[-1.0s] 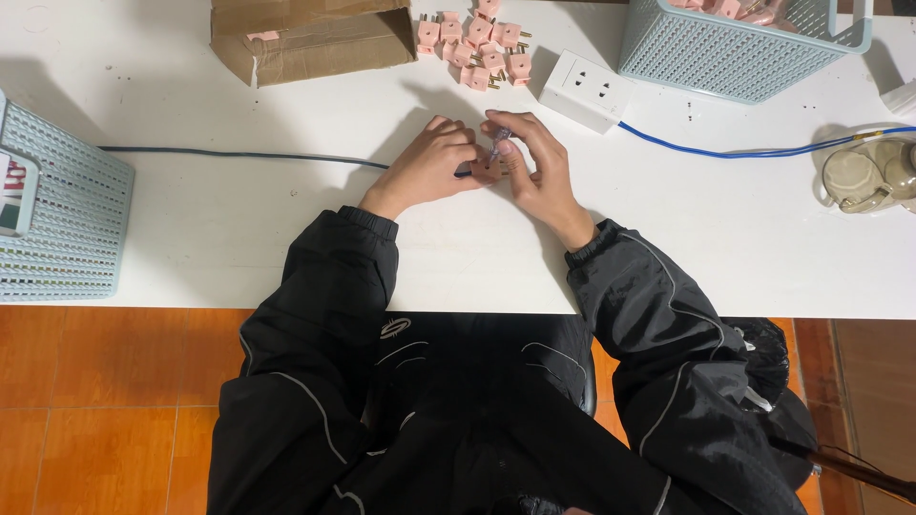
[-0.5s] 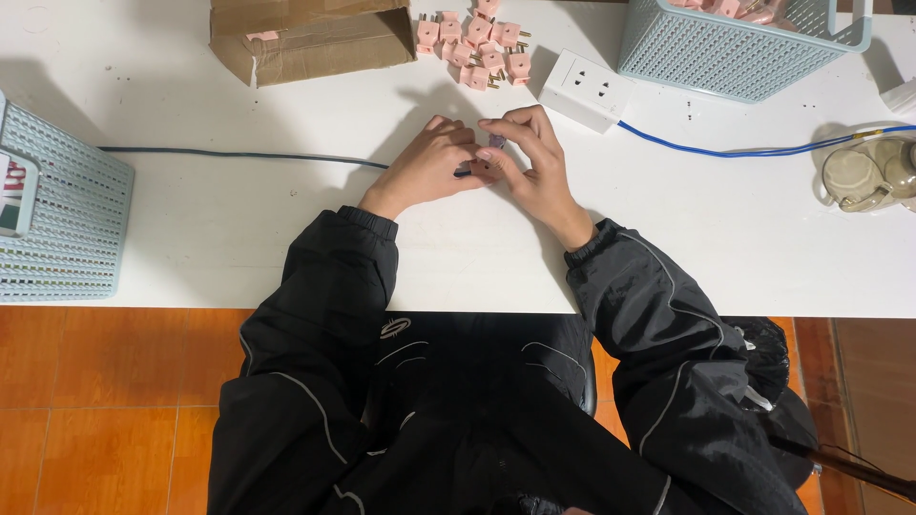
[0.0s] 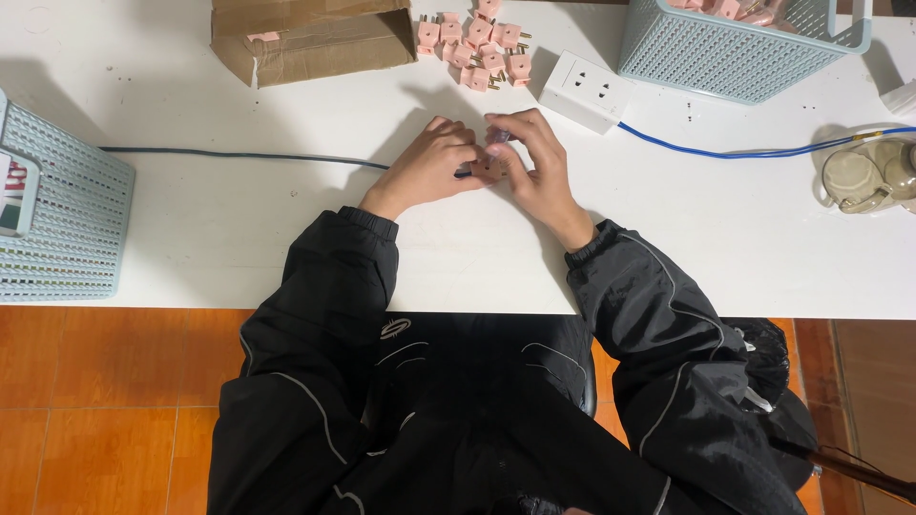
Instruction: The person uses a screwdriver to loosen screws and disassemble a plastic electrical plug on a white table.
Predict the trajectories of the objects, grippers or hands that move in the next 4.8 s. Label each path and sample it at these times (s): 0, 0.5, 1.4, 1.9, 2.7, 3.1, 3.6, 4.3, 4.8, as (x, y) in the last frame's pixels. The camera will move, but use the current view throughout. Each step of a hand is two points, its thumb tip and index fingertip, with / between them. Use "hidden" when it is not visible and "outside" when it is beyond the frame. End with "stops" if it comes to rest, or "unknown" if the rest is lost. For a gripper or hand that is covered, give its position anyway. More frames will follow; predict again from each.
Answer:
small clear-handled screwdriver: (498, 139) (500, 140) (497, 142) (494, 141) (527, 124) (555, 112) (558, 116) (523, 175) (515, 172)
pink plug body with blue cord: (488, 169) (490, 169) (487, 170) (482, 170) (487, 168) (489, 166) (485, 157) (449, 113) (451, 115)
pink plug cover: (487, 166) (488, 166) (486, 169) (482, 167) (485, 165) (489, 163) (484, 154) (447, 112) (450, 114)
left hand: (494, 180)/(473, 173) (492, 181)/(471, 172) (491, 180)/(473, 171) (494, 180)/(474, 172) (492, 180)/(484, 165) (490, 174)/(487, 161) (476, 138)/(490, 121) (431, 94)/(444, 79) (431, 96)/(446, 83)
right hand: (495, 145)/(489, 115) (500, 142)/(489, 114) (497, 144)/(488, 112) (486, 149)/(485, 114) (530, 126)/(540, 86) (563, 112)/(569, 75) (531, 112)/(548, 78) (494, 173)/(482, 165) (495, 165)/(478, 147)

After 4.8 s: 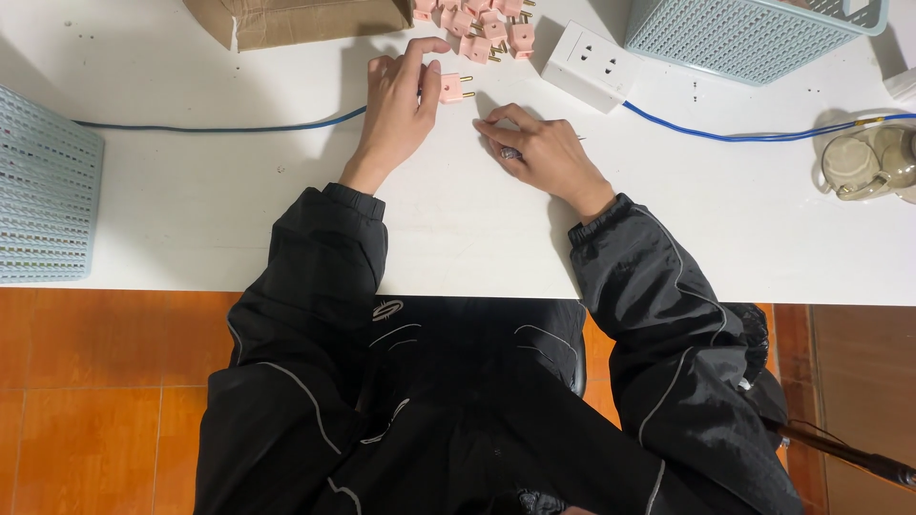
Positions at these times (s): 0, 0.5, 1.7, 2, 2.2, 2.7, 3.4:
small clear-handled screwdriver: (515, 152) (506, 143) (525, 163) (549, 133) (552, 128) (549, 114) (542, 70)
pink plug body with blue cord: (451, 89) (451, 92) (488, 157) stops
pink plug cover: (449, 87) (451, 89) (488, 152) (513, 112) (519, 107) (518, 115) (523, 117)
left hand: (430, 67)/(446, 53) (433, 71)/(449, 59) (478, 174)/(494, 123) (481, 175)/(493, 104) (489, 175)/(497, 126) (492, 171)/(489, 156) (494, 170)/(483, 162)
right hand: (495, 143)/(477, 123) (499, 134)/(476, 123) (484, 171)/(487, 142) (513, 133)/(515, 105) (524, 127)/(524, 101) (527, 126)/(524, 98) (527, 87)/(537, 50)

